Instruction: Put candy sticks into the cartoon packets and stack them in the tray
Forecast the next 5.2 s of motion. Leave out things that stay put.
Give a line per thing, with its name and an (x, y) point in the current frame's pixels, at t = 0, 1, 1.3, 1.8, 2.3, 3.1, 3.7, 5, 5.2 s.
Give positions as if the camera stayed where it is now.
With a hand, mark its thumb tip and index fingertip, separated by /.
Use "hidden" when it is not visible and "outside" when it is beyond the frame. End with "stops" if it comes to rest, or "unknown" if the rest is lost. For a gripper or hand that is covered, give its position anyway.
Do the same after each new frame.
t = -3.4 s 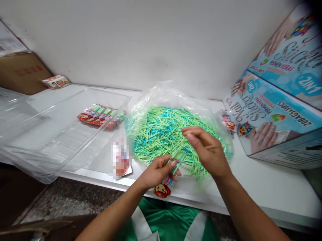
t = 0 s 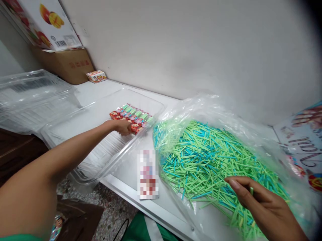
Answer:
cartoon girl candy packet: (148, 175) (148, 175) (148, 175) (148, 175) (188, 230) outside (213, 198) (235, 197) (232, 217)
bunch of green candy sticks: hidden hidden hidden hidden hidden (243, 207) (248, 183) (269, 190) (252, 191)
left hand: (130, 136)/(129, 137) (123, 115)/(118, 116) (149, 167)/(140, 165) (143, 162)/(141, 164) (183, 206)/(181, 207) (233, 229)/(226, 225) (223, 178)/(216, 177) (254, 191)/(239, 190) (259, 207)/(248, 201)
right hand: (229, 187)/(226, 181) (220, 185)/(212, 174) (224, 200)/(214, 191) (242, 216)/(229, 204) (213, 225)/(204, 211) (242, 200)/(245, 200) (248, 183)/(243, 182) (265, 197)/(261, 197) (250, 197)/(252, 202)

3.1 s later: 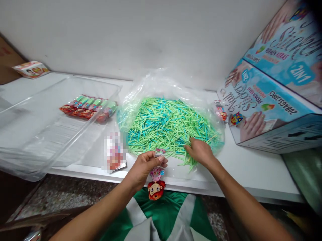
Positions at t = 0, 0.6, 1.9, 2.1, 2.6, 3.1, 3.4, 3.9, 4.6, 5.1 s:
cartoon girl candy packet: (157, 175) (150, 143) (165, 138) (166, 152) (158, 151) (161, 144) (169, 147) (158, 172) (160, 174) (161, 173)
bunch of green candy sticks: (189, 150) (186, 131) (183, 125) (176, 130) (176, 136) (173, 141) (173, 145) (174, 147) (167, 142) (168, 142)
left hand: (164, 158)/(164, 160) (154, 127)/(154, 130) (172, 128)/(169, 133) (175, 136)/(175, 138) (171, 143)/(167, 146) (166, 142)/(166, 144) (167, 146)/(168, 145) (177, 150)/(173, 158) (172, 147)/(172, 155) (172, 145)/(172, 153)
right hand: (187, 146)/(191, 145) (185, 131)/(184, 132) (180, 130)/(180, 132) (175, 134)/(177, 138) (177, 141)/(182, 144) (177, 147)/(181, 148) (181, 148)/(168, 137) (175, 152)/(164, 140) (173, 140)/(173, 146) (172, 141)/(170, 141)

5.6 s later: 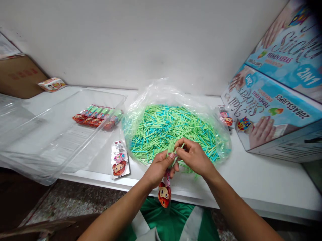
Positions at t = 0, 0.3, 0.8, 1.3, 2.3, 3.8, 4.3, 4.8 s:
cartoon girl candy packet: (166, 182) (165, 183) (164, 184) (164, 186) (162, 183) (170, 149) (171, 144) (171, 145)
bunch of green candy sticks: (171, 149) (170, 149) (171, 150) (173, 154) (173, 156) (168, 143) (169, 138) (170, 139)
left hand: (175, 153)/(177, 161) (175, 154)/(176, 163) (175, 155)/(178, 162) (176, 157)/(179, 166) (179, 159)/(180, 166) unknown
right hand: (177, 150)/(175, 150) (174, 148)/(173, 150) (174, 149)/(172, 148) (177, 149)/(173, 147) (174, 146)/(173, 150) (175, 135)/(175, 139) (183, 138)/(181, 138) (184, 137)/(183, 139)

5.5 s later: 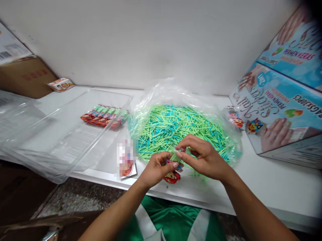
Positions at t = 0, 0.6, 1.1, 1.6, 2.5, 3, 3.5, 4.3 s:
cartoon girl candy packet: (174, 166) (170, 158) (93, 105) (113, 115) (112, 119) stops
cartoon girl candy packet: (126, 159) (126, 159) (126, 159) (126, 159) (126, 159) (123, 158) (115, 154) (184, 113)
bunch of green candy sticks: (176, 157) (172, 152) (95, 94) (116, 112) stops
left hand: (180, 165)/(180, 163) (176, 161)/(176, 159) (101, 100)/(94, 97) (118, 119)/(117, 114) (126, 154)/(121, 153) (118, 150)/(116, 153) (113, 147)/(108, 144) (181, 110)/(182, 108)
right hand: (180, 155)/(177, 150) (182, 146)/(178, 146) (197, 135)/(194, 133) (200, 137)/(198, 135) (181, 155)/(181, 158) (173, 164)/(171, 162) (172, 153)/(172, 153) (180, 135)/(180, 138)

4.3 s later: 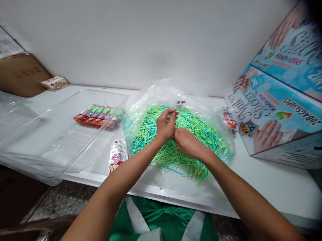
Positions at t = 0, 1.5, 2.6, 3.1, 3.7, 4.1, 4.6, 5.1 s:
cartoon girl candy packet: (178, 115) (155, 172) (156, 180) (156, 167) (157, 167) (167, 170) (161, 189) (165, 189)
bunch of green candy sticks: hidden (173, 149) (172, 158) (171, 162) (171, 166) (171, 166) (169, 157) (173, 159)
left hand: (174, 112)/(176, 110) (163, 159)/(165, 160) (169, 166)/(170, 167) (168, 167)/(167, 169) (168, 170)/(169, 170) (171, 174)/(172, 173) (170, 165)/(172, 170) (174, 166)/(176, 172)
right hand: (174, 137)/(174, 140) (173, 156)/(172, 156) (173, 166)/(178, 168) (174, 171)/(169, 170) (175, 175)/(168, 174) (181, 173)/(166, 161) (175, 158)/(171, 152) (175, 162)/(177, 163)

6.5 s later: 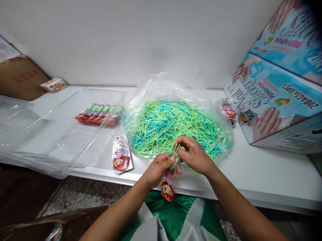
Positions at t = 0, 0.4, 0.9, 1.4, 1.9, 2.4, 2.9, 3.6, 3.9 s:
cartoon girl candy packet: (169, 180) (169, 179) (168, 181) (163, 182) (144, 181) (152, 181) (154, 179) (152, 162) (156, 153)
bunch of green candy sticks: (175, 154) (175, 156) (176, 159) (172, 159) (149, 155) (159, 156) (159, 162) (155, 156) (158, 151)
left hand: (176, 157)/(178, 164) (175, 157)/(178, 163) (176, 160)/(181, 168) (172, 159)/(175, 166) (149, 155)/(154, 159) (159, 156)/(163, 161) (166, 161)/(166, 164) (160, 162)/(156, 143) (159, 164)/(156, 145)
right hand: (178, 150)/(175, 149) (177, 149)/(172, 145) (175, 150)/(174, 152) (174, 154)/(173, 155) (175, 152)/(173, 153) (176, 136)/(176, 136) (175, 138)/(175, 137) (165, 152)/(161, 153) (167, 146)/(164, 147)

